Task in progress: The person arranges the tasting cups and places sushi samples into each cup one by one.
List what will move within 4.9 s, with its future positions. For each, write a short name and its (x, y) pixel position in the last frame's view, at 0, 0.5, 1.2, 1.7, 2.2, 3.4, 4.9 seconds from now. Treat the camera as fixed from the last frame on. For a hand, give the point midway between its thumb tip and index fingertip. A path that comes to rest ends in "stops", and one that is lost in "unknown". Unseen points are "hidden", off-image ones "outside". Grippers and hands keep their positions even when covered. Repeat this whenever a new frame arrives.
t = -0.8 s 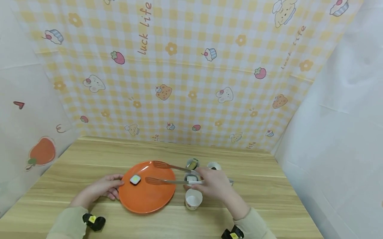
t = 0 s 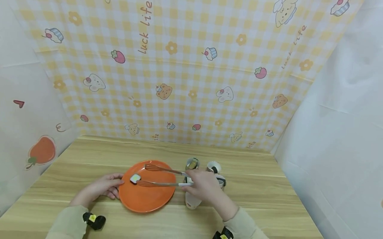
metal tongs with white grips: (179, 179) (174, 180) (170, 179) (168, 180) (168, 179) (169, 180) (176, 179)
right hand: (181, 182) (176, 184) (172, 186) (169, 185) (169, 186) (169, 186) (175, 183)

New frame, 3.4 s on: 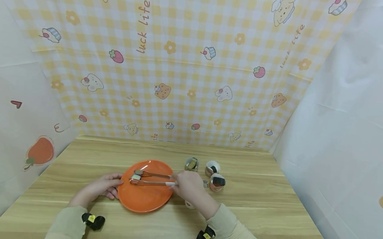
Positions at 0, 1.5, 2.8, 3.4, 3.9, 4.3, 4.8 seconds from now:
metal tongs with white grips: (168, 180) (176, 179) (187, 180) (196, 181) (202, 181) (208, 183) (215, 183)
square sushi piece with pale center: (136, 177) (140, 176) (148, 176) (154, 176) (160, 176) (164, 176) (171, 178)
right hand: (168, 186) (174, 183) (188, 185) (196, 185) (203, 186) (208, 187) (215, 186)

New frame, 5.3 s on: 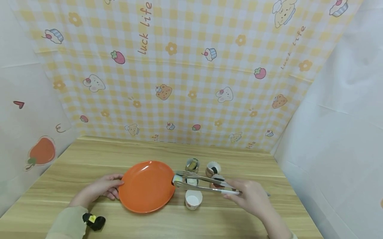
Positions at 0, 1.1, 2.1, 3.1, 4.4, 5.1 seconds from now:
metal tongs with white grips: (222, 187) (234, 193) (236, 198) (235, 199) (234, 195) (238, 191)
square sushi piece with pale center: (177, 180) (190, 187) (193, 193) (192, 198) stops
right hand: (223, 191) (236, 198) (237, 203) (236, 204) (236, 201) (240, 197)

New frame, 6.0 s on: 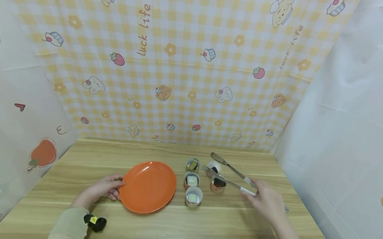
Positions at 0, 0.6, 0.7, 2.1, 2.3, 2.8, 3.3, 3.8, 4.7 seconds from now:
metal tongs with white grips: (243, 184) (247, 180) (248, 180) (259, 180) (260, 180) (261, 182) (261, 184) (260, 186) (258, 186)
right hand: (244, 189) (248, 184) (249, 184) (260, 184) (262, 185) (263, 187) (262, 190) (262, 193) (259, 195)

